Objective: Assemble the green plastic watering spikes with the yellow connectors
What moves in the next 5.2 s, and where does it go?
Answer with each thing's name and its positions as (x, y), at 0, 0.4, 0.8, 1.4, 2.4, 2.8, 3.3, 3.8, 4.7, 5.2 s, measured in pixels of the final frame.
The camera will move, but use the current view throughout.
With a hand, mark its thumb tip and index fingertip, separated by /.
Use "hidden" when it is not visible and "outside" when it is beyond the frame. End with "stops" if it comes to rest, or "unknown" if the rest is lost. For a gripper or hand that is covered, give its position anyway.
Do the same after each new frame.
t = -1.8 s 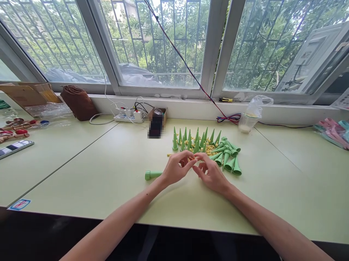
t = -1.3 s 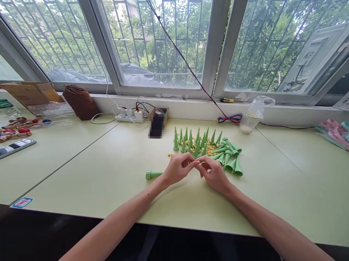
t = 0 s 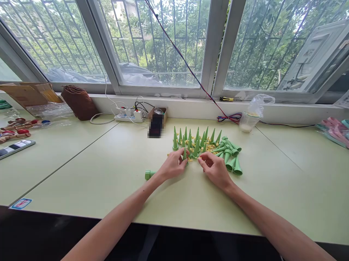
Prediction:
green plastic watering spike: (184, 156) (186, 157) (186, 158) (187, 159) (188, 160) stops
left hand: (187, 160)/(189, 158) (189, 158)/(190, 155) (190, 158)/(191, 154) (191, 154)/(191, 155) (192, 154)/(192, 156) stops
right hand: (199, 159)/(199, 160) (199, 160)/(199, 162) (198, 160)/(198, 162) (196, 161)/(196, 163) (194, 164)/(194, 164) (195, 163)/(195, 165) (195, 162)/(197, 169) (195, 165)/(195, 164) (195, 161)/(198, 173) (193, 167)/(195, 166)

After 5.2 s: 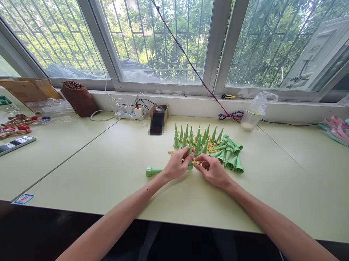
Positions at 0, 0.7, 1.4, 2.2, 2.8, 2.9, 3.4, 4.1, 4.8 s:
green plastic watering spike: (190, 159) (190, 158) (191, 157) (190, 158) (189, 158) (190, 158) (187, 157) (188, 160) (185, 164)
left hand: (194, 154)/(195, 155) (194, 155)/(195, 156) (194, 157)/(196, 154) (193, 164)/(194, 162) (195, 163)/(194, 163) (195, 163)/(194, 163) (192, 161)/(193, 162) (191, 163)/(192, 165) (190, 163)/(190, 168)
right hand: (194, 165)/(196, 164) (195, 163)/(197, 166) (197, 161)/(199, 165) (197, 160)/(199, 166) (198, 161)/(200, 166) (198, 160)/(201, 167) (196, 162)/(197, 163) (197, 163)/(199, 168) (196, 164)/(199, 170)

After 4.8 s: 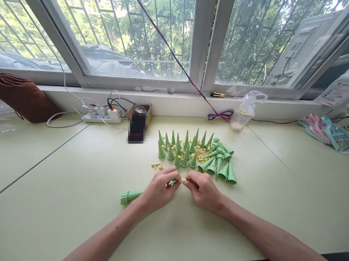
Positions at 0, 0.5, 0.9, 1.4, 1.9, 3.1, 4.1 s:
green plastic watering spike: (173, 182) (173, 184) (174, 184) (174, 189) (179, 178) (180, 185) (180, 181)
small yellow connector: (183, 180) (182, 182) (184, 180) (183, 181) (188, 174) (189, 180) (189, 181)
left hand: (178, 180)/(178, 186) (178, 182)/(178, 188) (179, 182)/(179, 189) (179, 182)/(181, 191) (185, 176)/(186, 182) (185, 181)/(186, 188) (190, 182)/(187, 186)
right hand: (186, 181)/(189, 188) (186, 182)/(190, 191) (186, 181)/(192, 190) (186, 180)/(195, 190) (189, 171)/(198, 183) (192, 182)/(196, 189) (193, 181)/(200, 191)

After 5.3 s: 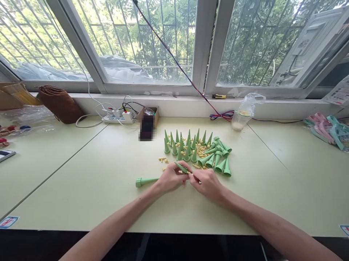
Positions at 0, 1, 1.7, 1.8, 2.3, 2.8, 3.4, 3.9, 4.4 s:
green plastic watering spike: (183, 170) (180, 174) (182, 172) (182, 172) (182, 172) (183, 168) (185, 168) (164, 158) (158, 154)
small yellow connector: (189, 173) (188, 176) (188, 175) (188, 175) (188, 174) (190, 169) (190, 169) (169, 156) (161, 150)
left hand: (193, 176)/(192, 173) (193, 180)/(185, 179) (193, 181)/(188, 178) (193, 181)/(188, 178) (194, 179)/(187, 177) (191, 171)/(189, 168) (189, 173)/(191, 169) (169, 157)/(167, 158) (163, 150)/(160, 153)
right hand: (192, 174)/(197, 184) (192, 178)/(200, 186) (192, 176)/(199, 186) (192, 176)/(199, 186) (192, 175)/(199, 186) (195, 167)/(203, 178) (194, 170)/(202, 178) (195, 170)/(204, 177) (197, 168)/(205, 174)

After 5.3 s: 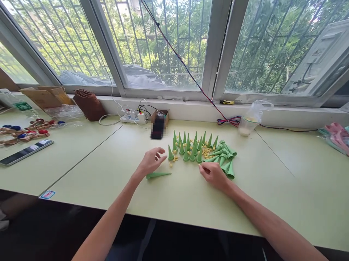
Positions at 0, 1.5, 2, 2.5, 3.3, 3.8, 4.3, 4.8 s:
green plastic watering spike: (156, 175) (168, 155) (168, 155) (175, 155) (180, 163) stops
left hand: (167, 157)/(166, 156) (172, 155)/(171, 157) (171, 155)/(169, 156) (175, 159)/(175, 158) (181, 163)/(181, 163) (181, 166)/(180, 168) (181, 168)/(182, 168) (182, 169)/(184, 167)
right hand: (200, 167)/(209, 174) (185, 169)/(181, 168) (176, 167)/(172, 165) (185, 171)/(180, 171) (188, 169)/(185, 168) (190, 167)/(187, 170) (191, 164)/(189, 168) (191, 164)/(188, 168)

